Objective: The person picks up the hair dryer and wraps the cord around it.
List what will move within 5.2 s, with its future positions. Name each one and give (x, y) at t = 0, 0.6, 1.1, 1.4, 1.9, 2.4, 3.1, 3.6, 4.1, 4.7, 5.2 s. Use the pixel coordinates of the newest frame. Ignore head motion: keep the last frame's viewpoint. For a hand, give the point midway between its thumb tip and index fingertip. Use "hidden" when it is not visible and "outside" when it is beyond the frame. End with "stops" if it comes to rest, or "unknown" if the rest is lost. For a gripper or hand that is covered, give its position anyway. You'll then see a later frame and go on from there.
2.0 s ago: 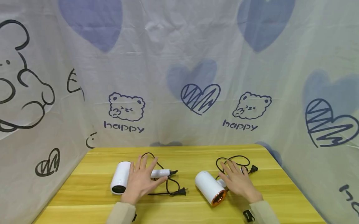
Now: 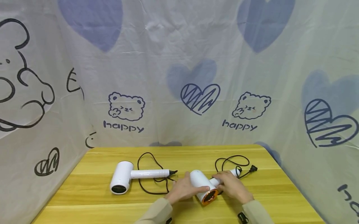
white hair dryer with copper ring and black cord: (211, 184) (203, 178) (192, 170) (185, 167) (176, 164) (172, 167) (170, 172) (171, 169) (167, 164) (170, 170) (169, 172)
left hand: (197, 179) (190, 165) (181, 160) (176, 157) (167, 154) (163, 157) (164, 157) (164, 156) (159, 154) (163, 158) (164, 159)
right hand: (212, 178) (203, 174) (199, 165) (210, 158) (214, 158) (208, 163) (206, 164) (204, 158) (205, 158) (212, 165) (209, 166)

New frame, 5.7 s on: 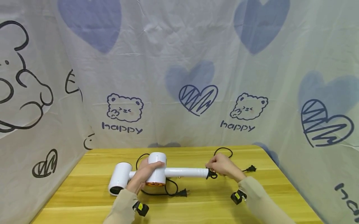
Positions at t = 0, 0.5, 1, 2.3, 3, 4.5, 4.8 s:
white hair dryer with copper ring and black cord: (167, 172) (167, 171) (167, 170) (171, 169) (169, 163) (171, 169) (171, 165)
right hand: (206, 166) (204, 165) (202, 167) (205, 155) (207, 153) (205, 152) (203, 150)

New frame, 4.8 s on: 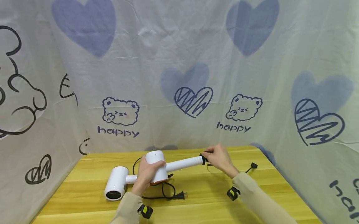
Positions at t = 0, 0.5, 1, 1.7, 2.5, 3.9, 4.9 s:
white hair dryer with copper ring and black cord: (167, 167) (164, 165) (161, 165) (164, 163) (169, 171) (162, 162) (160, 159)
left hand: (158, 157) (153, 155) (153, 156) (156, 155) (163, 159) (154, 154) (152, 153)
right hand: (199, 152) (198, 151) (202, 158) (206, 160) (206, 154) (196, 149) (204, 157)

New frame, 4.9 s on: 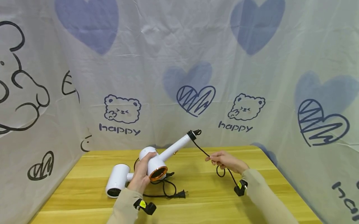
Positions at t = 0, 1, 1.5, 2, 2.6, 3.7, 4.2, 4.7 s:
white hair dryer with copper ring and black cord: (162, 158) (169, 168) (171, 170) (169, 170) (169, 167) (163, 161) (161, 158) (166, 162)
left hand: (154, 151) (163, 158) (165, 158) (162, 158) (160, 156) (154, 152) (153, 150) (158, 153)
right hand: (205, 156) (209, 152) (204, 148) (200, 149) (200, 149) (199, 154) (204, 160) (206, 158)

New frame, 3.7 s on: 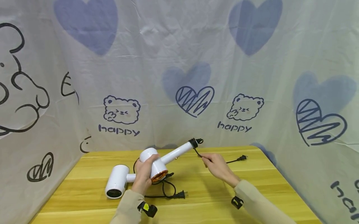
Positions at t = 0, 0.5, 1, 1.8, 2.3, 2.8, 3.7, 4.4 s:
white hair dryer with copper ring and black cord: (163, 161) (160, 158) (165, 162) (168, 170) (166, 168) (164, 163) (161, 159) (161, 157)
left hand: (154, 153) (152, 151) (157, 153) (163, 158) (159, 157) (155, 153) (153, 150) (152, 150)
right hand: (198, 154) (203, 160) (206, 158) (203, 150) (197, 150) (196, 152) (202, 156) (206, 162)

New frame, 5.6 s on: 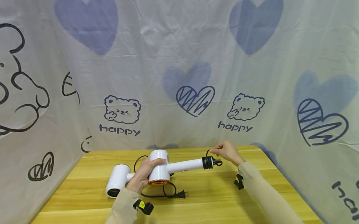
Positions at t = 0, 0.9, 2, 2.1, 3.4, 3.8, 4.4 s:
white hair dryer with copper ring and black cord: (169, 168) (170, 169) (163, 162) (163, 162) (171, 163) (172, 169) (172, 169)
left hand: (163, 155) (163, 156) (154, 153) (154, 154) (163, 154) stops
right hand: (208, 151) (201, 145) (198, 156) (198, 157) (208, 159) (206, 151) (202, 147)

